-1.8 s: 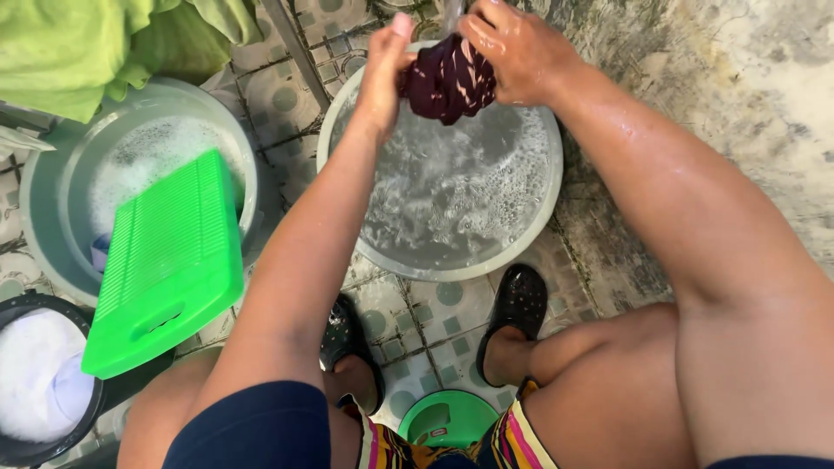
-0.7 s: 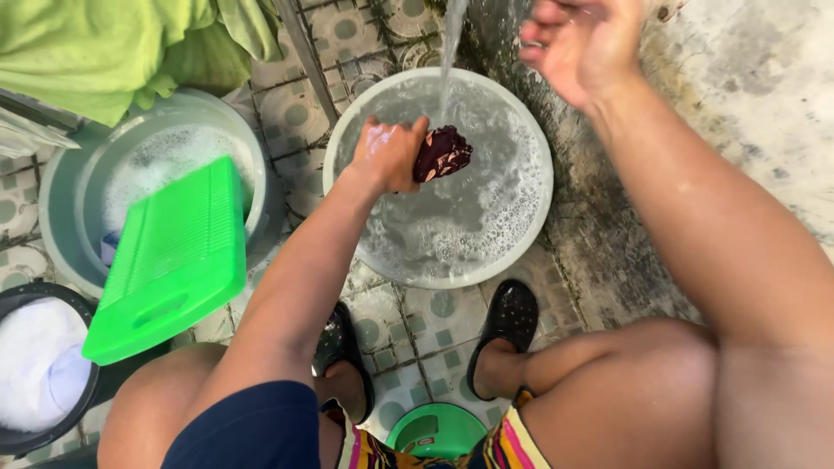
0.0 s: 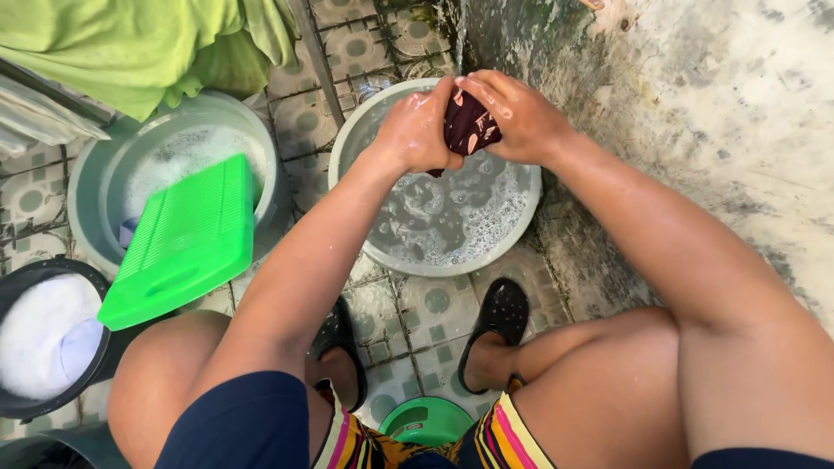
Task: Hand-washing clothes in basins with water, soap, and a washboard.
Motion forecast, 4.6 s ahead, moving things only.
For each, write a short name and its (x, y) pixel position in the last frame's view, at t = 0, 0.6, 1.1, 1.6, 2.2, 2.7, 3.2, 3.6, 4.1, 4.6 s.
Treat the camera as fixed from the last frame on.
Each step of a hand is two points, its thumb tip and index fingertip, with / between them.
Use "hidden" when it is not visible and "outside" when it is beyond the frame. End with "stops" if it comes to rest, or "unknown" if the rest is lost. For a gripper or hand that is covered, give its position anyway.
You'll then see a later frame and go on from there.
maroon patterned cloth: (467, 124) (458, 110) (245, 118) outside hidden hidden outside stops
left hand: (454, 162)/(448, 92) (445, 145)/(434, 86) (235, 188)/(178, 121) outside (175, 389)/(148, 350) (220, 392)/(200, 348) (220, 396)/(191, 362) (8, 442)/outside outside outside
right hand: (483, 150)/(462, 83) (469, 134)/(461, 97) (495, 115)/(483, 89) (434, 186)/(422, 167) (416, 265)/(399, 250) (455, 215)/(442, 195) (314, 243)/(295, 225) (166, 362)/(146, 358) (176, 364)/(173, 357) outside

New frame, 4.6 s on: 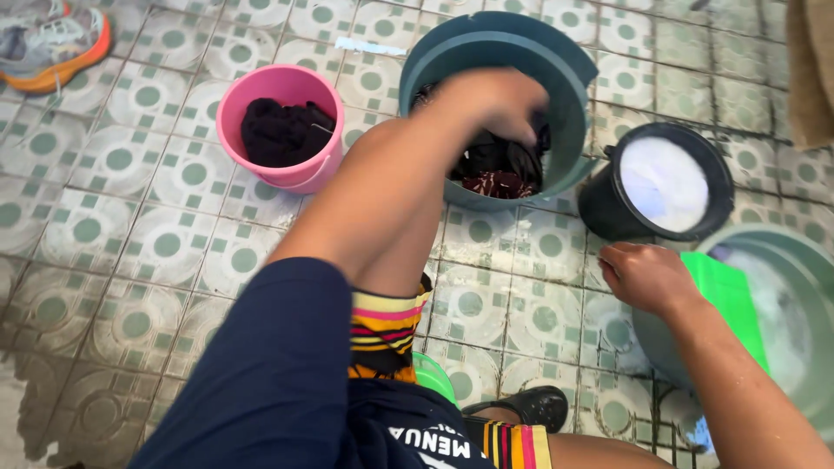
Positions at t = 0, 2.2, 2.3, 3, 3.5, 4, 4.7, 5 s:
black garment with white piping: (285, 132) outside outside (807, 310) outside outside outside outside
green plastic washboard: (727, 302) (727, 302) (727, 302) (727, 302) (727, 302) (741, 337) (715, 325) (689, 299)
left hand: (523, 145)/(530, 115) outside outside (594, 246)/(616, 219) (656, 251)/(669, 218) (722, 290)/(694, 288) (689, 253)/(665, 255) (678, 201)/(663, 209)
right hand: (606, 268)/(609, 264) outside outside (809, 373)/outside (782, 318)/outside (820, 324)/outside outside (818, 407)/(833, 398)

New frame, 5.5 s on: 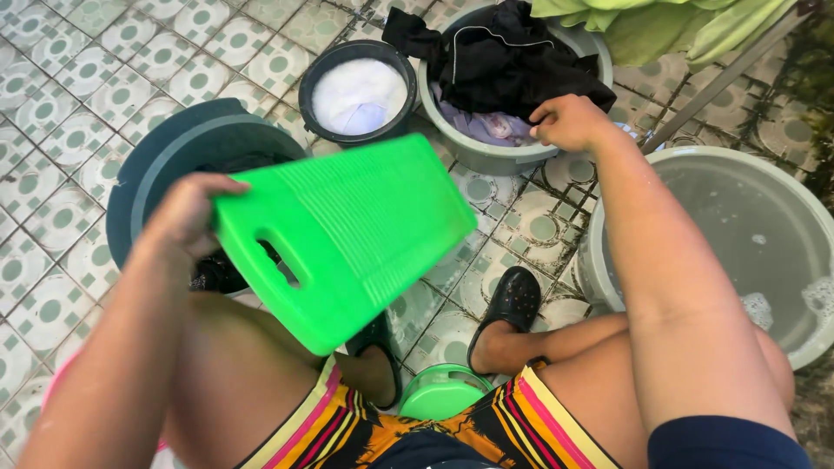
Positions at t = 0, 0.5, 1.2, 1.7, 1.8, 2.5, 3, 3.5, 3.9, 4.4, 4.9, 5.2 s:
black garment with white piping: (511, 61) (511, 61) (506, 50) (504, 58) (509, 55) (520, 55) (529, 66) (525, 69) (506, 65) (508, 56) stops
green plastic washboard: (341, 234) (408, 256) (433, 254) (433, 254) (433, 254) (433, 254) (433, 254) (433, 254) (433, 254) (433, 254) (426, 234) (425, 235)
left hand: (242, 181)/(251, 189) (331, 245)/(319, 247) (474, 79)/(467, 3) (500, 87)/(483, 51) (497, 85)/(479, 68) (493, 79)/(475, 71) (483, 105)/(477, 87) (480, 107)/(480, 105) (479, 101)/(472, 80) (494, 120)/(484, 102) (400, 235)/(368, 209) (404, 281)/(360, 247)
right hand: (535, 136)/(533, 122) (542, 129)/(541, 118) (486, 73)/(510, 48) (508, 121)/(512, 111) (515, 112)/(517, 99) (516, 83)/(516, 72) (514, 73)/(514, 70) (523, 108)/(540, 111) (526, 122)/(542, 120) (528, 113)/(533, 101) (499, 157)/(517, 115) (495, 172)/(519, 117)

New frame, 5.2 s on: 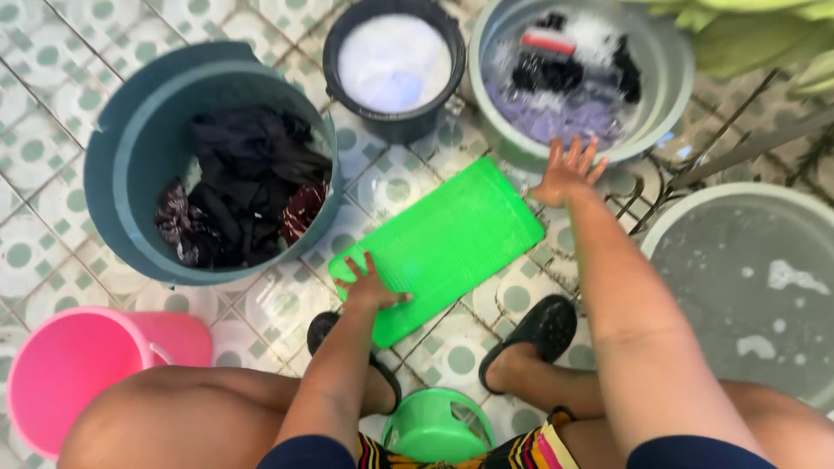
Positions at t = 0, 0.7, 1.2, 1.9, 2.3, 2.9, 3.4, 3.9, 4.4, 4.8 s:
green plastic washboard: (437, 250) (462, 259) (470, 243) (470, 243) (470, 243) (473, 239) (461, 247) (496, 260) (504, 246) (515, 257)
large teal tub: (212, 163) (212, 163) (221, 171) (212, 136) stops
pink bucket: (98, 378) (98, 378) (98, 378) (98, 378) (81, 345) (139, 269) stops
left hand: (409, 298)/(364, 253) (385, 306)/(401, 235) (289, 237)/(263, 266) (185, 293)/(120, 316) (179, 312)/(155, 305) (387, 236)/(388, 214) (438, 219)/(407, 188) (465, 247)/(455, 205) (457, 265)/(444, 223) (440, 280)/(443, 231)
right hand: (522, 196)/(558, 139) (525, 199)/(564, 134) (533, 185)/(569, 119) (543, 187)/(579, 122) (538, 185)/(576, 123) (549, 189)/(579, 127) (550, 180)/(568, 141) (563, 183)/(577, 147) (551, 235)/(565, 196) (557, 242)/(570, 205)

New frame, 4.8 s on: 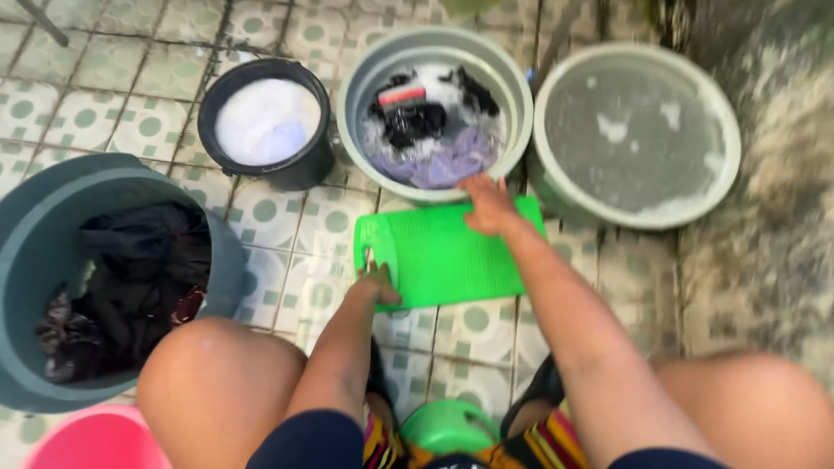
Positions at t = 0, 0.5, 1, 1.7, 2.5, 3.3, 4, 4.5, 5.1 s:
green plastic washboard: (447, 253) (445, 274) (444, 294) stops
lavender button-up shirt: (439, 162) (439, 162) (439, 162) (439, 162) (439, 162) (418, 156) (450, 107) (421, 148) (433, 218)
left hand: (396, 305)/(378, 264) (385, 318)/(370, 289) (382, 206)/(362, 187) (395, 192)/(385, 204) (398, 198)/(390, 209) (407, 202)/(364, 160) (432, 204)/(392, 177) (424, 192)/(408, 182) (422, 217)/(423, 203)
right hand: (463, 221)/(456, 188) (460, 242)/(454, 206) (446, 228)/(448, 208) (433, 215)/(442, 219) (430, 207)/(436, 198) (435, 129)/(431, 125) (516, 37)/(520, 25) (448, 200)/(461, 106) (477, 267)/(468, 220)

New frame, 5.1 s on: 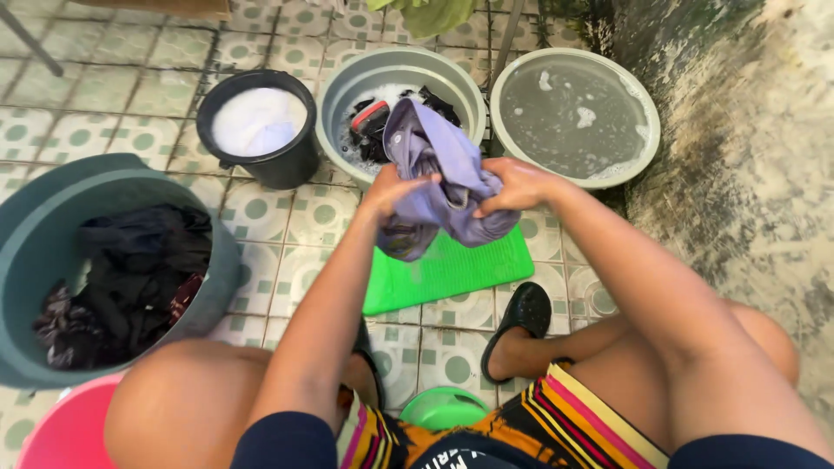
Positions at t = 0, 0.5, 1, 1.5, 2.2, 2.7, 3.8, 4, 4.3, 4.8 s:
lavender button-up shirt: (437, 176) (435, 267) (461, 237) (431, 243) (477, 248) (452, 282) (441, 264) (442, 264) (429, 272) (426, 273)
left hand: (426, 176)/(426, 167) (441, 224)/(432, 205) (434, 229)/(421, 198) (414, 178)/(404, 181) (381, 219)/(371, 225) (378, 266)/(378, 260) (377, 258)/(361, 237) (385, 274)/(384, 248) (383, 277)/(377, 252) (379, 278)/(374, 256)
right hand: (478, 217)/(468, 179) (443, 245)/(434, 195) (477, 228)/(474, 205) (485, 215)/(477, 206) (532, 183)/(532, 171) (476, 256)/(468, 247) (458, 238)/(455, 226) (453, 240)/(445, 229) (394, 151)/(393, 148) (374, 125)/(374, 117)

